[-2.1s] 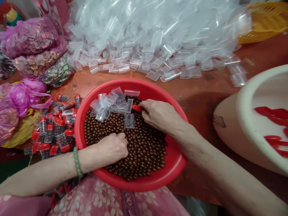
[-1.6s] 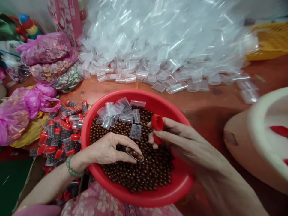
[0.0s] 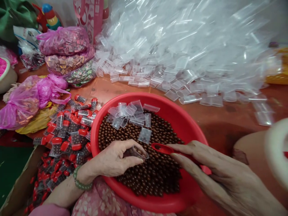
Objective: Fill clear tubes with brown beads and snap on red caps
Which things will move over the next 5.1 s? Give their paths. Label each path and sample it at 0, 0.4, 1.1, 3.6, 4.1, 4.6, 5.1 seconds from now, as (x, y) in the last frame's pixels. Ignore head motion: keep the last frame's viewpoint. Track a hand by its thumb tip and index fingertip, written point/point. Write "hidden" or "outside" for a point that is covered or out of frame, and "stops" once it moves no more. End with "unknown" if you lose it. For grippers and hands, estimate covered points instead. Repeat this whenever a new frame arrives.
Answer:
clear plastic tube: (137, 153) (127, 144) (141, 152) (136, 171) hidden hidden hidden
red cap: (162, 148) (147, 152) (151, 163) (135, 159) hidden hidden hidden
clear plastic tube: (145, 135) (145, 135) (145, 135) (145, 135) (146, 135) (138, 141) (128, 149)
left hand: (144, 161)/(147, 160) (149, 156)/(138, 143) (169, 167)/(154, 152) unknown
right hand: (174, 158)/(163, 149) (158, 160)/(151, 152) (155, 167)/(158, 160) (132, 166)/(133, 149) (157, 138)/(141, 136) (149, 141)/(143, 144) (126, 160)/(123, 151)

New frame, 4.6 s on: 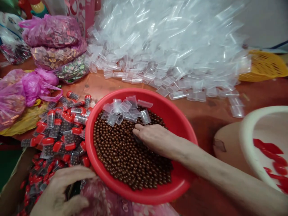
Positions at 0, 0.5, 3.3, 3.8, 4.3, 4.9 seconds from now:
clear plastic tube: (133, 137) (123, 146) (123, 143) (120, 146) (124, 151) (120, 151)
red cap: hidden hidden hidden hidden (150, 145) (132, 148)
white plastic basin: (268, 150) (268, 150) hidden (263, 163) stops
left hand: (89, 195)/(92, 178) (120, 158)/(116, 133) (127, 148)/(131, 143) (128, 149)/(132, 144) (136, 156)/(136, 153) (139, 150)/(131, 143)
right hand: (142, 136)/(137, 139) (122, 156)/(118, 148) unknown

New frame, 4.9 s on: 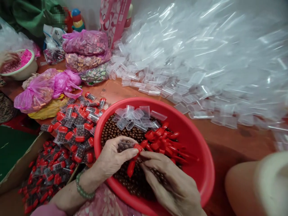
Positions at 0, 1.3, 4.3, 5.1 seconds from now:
clear plastic tube: (126, 147) (130, 147) (135, 152) (131, 148)
red cap: (138, 149) (161, 144) hidden (133, 141)
left hand: (144, 150)/(137, 145) (132, 162)/(143, 141) (137, 156)/(147, 155) (136, 155)/(142, 154)
right hand: (147, 166)/(142, 167) (158, 145)/(157, 131) unknown

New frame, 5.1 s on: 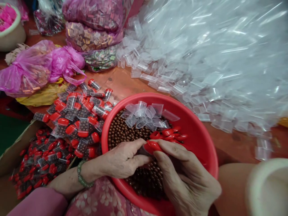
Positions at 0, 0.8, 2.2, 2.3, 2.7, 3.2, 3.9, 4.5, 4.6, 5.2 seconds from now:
clear plastic tube: (145, 151) (140, 157) hidden hidden hidden hidden hidden hidden hidden hidden
red cap: (154, 146) (148, 146) hidden hidden hidden hidden hidden hidden hidden hidden
clear plastic tube: hidden hidden hidden hidden (141, 125) (141, 133) (141, 151) (143, 158) (142, 152) (139, 149)
left hand: (153, 160)/(158, 159) (142, 133)/(156, 166) (45, 153)/(49, 150) (51, 153)/(52, 145) (122, 150)/(128, 150) (119, 145)/(131, 139) (144, 160)/(152, 144) (149, 161)/(155, 156) (149, 159)/(155, 155) (153, 159)/(149, 157)
right hand: (154, 152)/(158, 145) (128, 155)/(145, 137) (139, 126)/(142, 118) (135, 125)/(138, 120) (135, 131)/(136, 123) (130, 146)/(124, 144) (143, 164)/(135, 151) (176, 152)/(170, 146) (172, 151)/(163, 148) (170, 142)/(166, 138)

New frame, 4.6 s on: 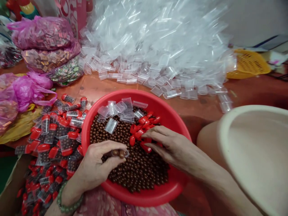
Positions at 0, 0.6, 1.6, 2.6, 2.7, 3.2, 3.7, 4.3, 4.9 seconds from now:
clear plastic tube: (118, 154) (116, 152) (116, 152) (123, 157) (124, 155) (123, 151) (117, 150) (115, 147) (115, 146)
red cap: hidden (144, 142) (129, 146) (151, 146) (154, 146) (148, 143) (119, 145) (120, 141) (120, 138)
left hand: (125, 159)/(129, 153) (127, 158)/(126, 156) (133, 164)/(125, 150) (128, 159)/(133, 154) (130, 161)/(136, 156) (132, 157)/(137, 151) (128, 157)/(135, 152) (128, 157)/(127, 150) (126, 151)/(124, 152)
right hand: (147, 141)/(140, 141) (138, 136)/(136, 132) (130, 148)/(118, 137) unknown

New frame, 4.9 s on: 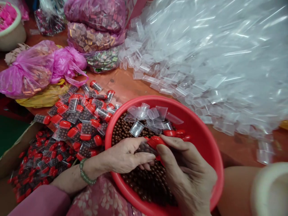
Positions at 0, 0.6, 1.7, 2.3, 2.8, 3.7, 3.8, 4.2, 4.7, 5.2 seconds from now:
clear plastic tube: (145, 148) (143, 148) (141, 152) (141, 155) hidden hidden hidden hidden hidden hidden
red cap: (156, 142) (152, 142) (147, 140) (144, 144) hidden hidden hidden hidden hidden hidden
clear plastic tube: (137, 128) (137, 128) (137, 128) (137, 128) (137, 128) (142, 147) (143, 149) (145, 158) (146, 153) (147, 147)
left hand: (159, 158)/(156, 158) (154, 163)/(156, 157) (136, 124)/(155, 153) (139, 136)/(144, 147) unknown
right hand: (158, 147)/(160, 140) (154, 146)/(157, 140) (130, 153)/(145, 135) (129, 154)/(142, 137) (152, 142)/(149, 136) (143, 148)/(129, 135) (143, 149)/(130, 136) (140, 162)/(135, 152) (141, 157)/(132, 158) (140, 153)/(134, 139)

